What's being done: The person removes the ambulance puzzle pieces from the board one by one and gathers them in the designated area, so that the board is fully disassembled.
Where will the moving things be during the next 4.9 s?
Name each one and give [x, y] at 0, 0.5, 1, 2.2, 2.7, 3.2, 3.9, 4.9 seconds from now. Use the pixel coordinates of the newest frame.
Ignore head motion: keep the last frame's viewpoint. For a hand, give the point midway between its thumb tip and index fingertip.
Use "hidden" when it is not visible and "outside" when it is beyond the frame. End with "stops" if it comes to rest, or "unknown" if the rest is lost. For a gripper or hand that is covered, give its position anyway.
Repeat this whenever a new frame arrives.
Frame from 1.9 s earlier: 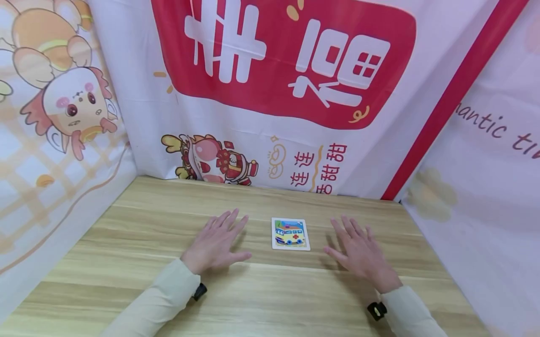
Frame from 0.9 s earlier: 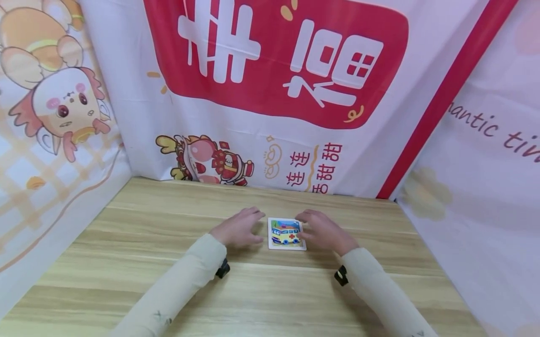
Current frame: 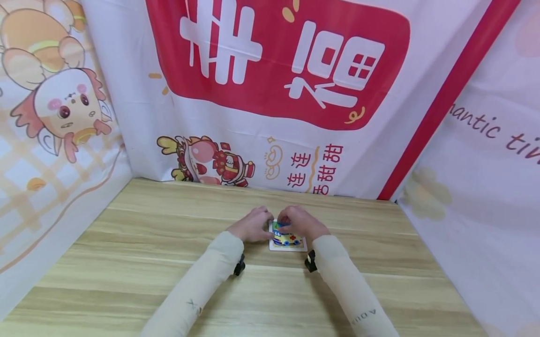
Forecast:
green corner puzzle piece: [276, 226] [276, 225] [277, 225] [277, 224] [278, 224] [297, 211] [320, 222] hidden
right hand: [273, 226] [274, 228] [276, 227] [277, 224] [277, 219] [296, 208] [319, 217] [305, 216]

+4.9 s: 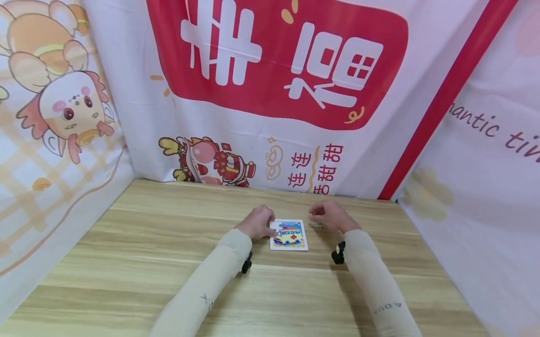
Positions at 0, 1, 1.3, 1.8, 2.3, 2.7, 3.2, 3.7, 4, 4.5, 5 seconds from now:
right hand: [306, 216] [286, 226] [286, 226] [287, 226] [288, 225] [287, 225] [286, 221] stops

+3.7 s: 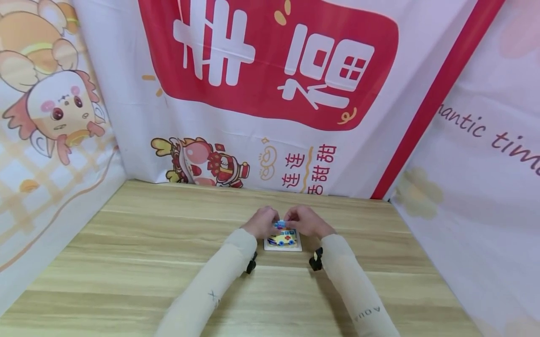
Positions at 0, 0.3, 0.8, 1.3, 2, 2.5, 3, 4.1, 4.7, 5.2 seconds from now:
blue and red edge puzzle piece: [280, 224] [280, 224] [279, 224] [281, 223] [321, 214] [331, 219] [331, 222] hidden hidden hidden
right hand: [281, 223] [281, 223] [282, 223] [282, 220] [322, 213] [332, 217] [331, 220] [299, 219] [289, 228] [289, 228]

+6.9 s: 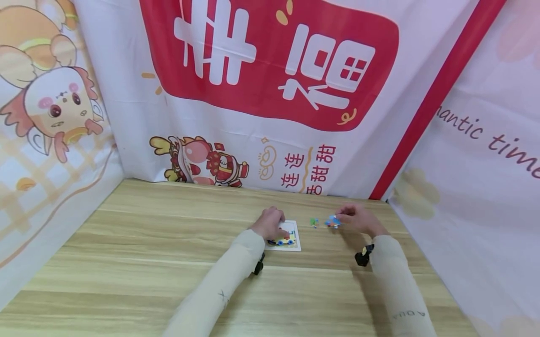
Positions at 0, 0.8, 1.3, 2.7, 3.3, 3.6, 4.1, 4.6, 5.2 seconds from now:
blue corner puzzle piece: [336, 220] [347, 223] stops
ambulance windshield puzzle piece: hidden hidden hidden [272, 233] [272, 232] [274, 231] [286, 224] [314, 226] [317, 233]
right hand: [332, 216] [345, 220] [339, 217] [272, 234] [272, 230] [273, 228] [286, 221] [315, 223] [316, 230]

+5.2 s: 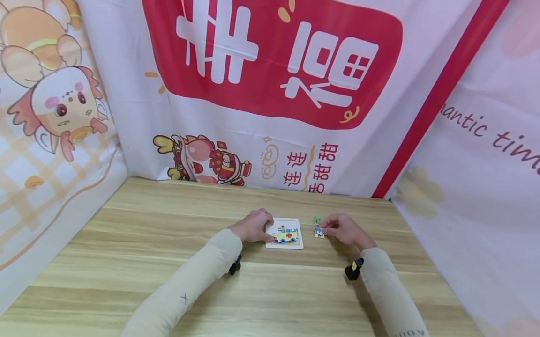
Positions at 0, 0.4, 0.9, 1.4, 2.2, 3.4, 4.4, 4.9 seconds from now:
yellow ambulance body puzzle piece: [284, 232] [284, 232] [284, 232] [284, 232] [284, 231] [286, 228] [338, 233] [337, 234]
right hand: [318, 229] [317, 228] [296, 226] [283, 229] [283, 229] [284, 220] [337, 226] [334, 228]

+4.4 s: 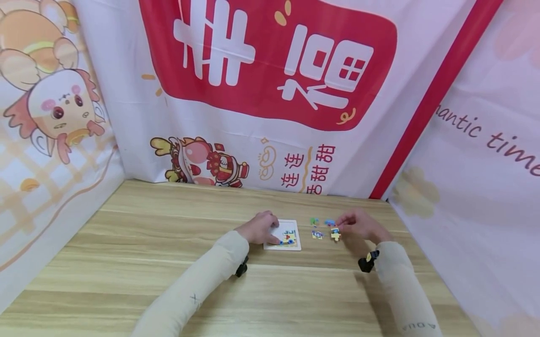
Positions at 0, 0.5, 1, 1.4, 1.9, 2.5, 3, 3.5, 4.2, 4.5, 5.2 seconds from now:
ambulance rear window puzzle piece: [291, 234] [291, 234] [291, 234] [291, 234] [291, 234] [291, 233] [290, 232] [291, 231] [323, 228] [348, 228] [351, 236]
right hand: [334, 227] [332, 229] [326, 227] [301, 229] [289, 234] [289, 233] [290, 230] [291, 227] [323, 224] [346, 224] [349, 232]

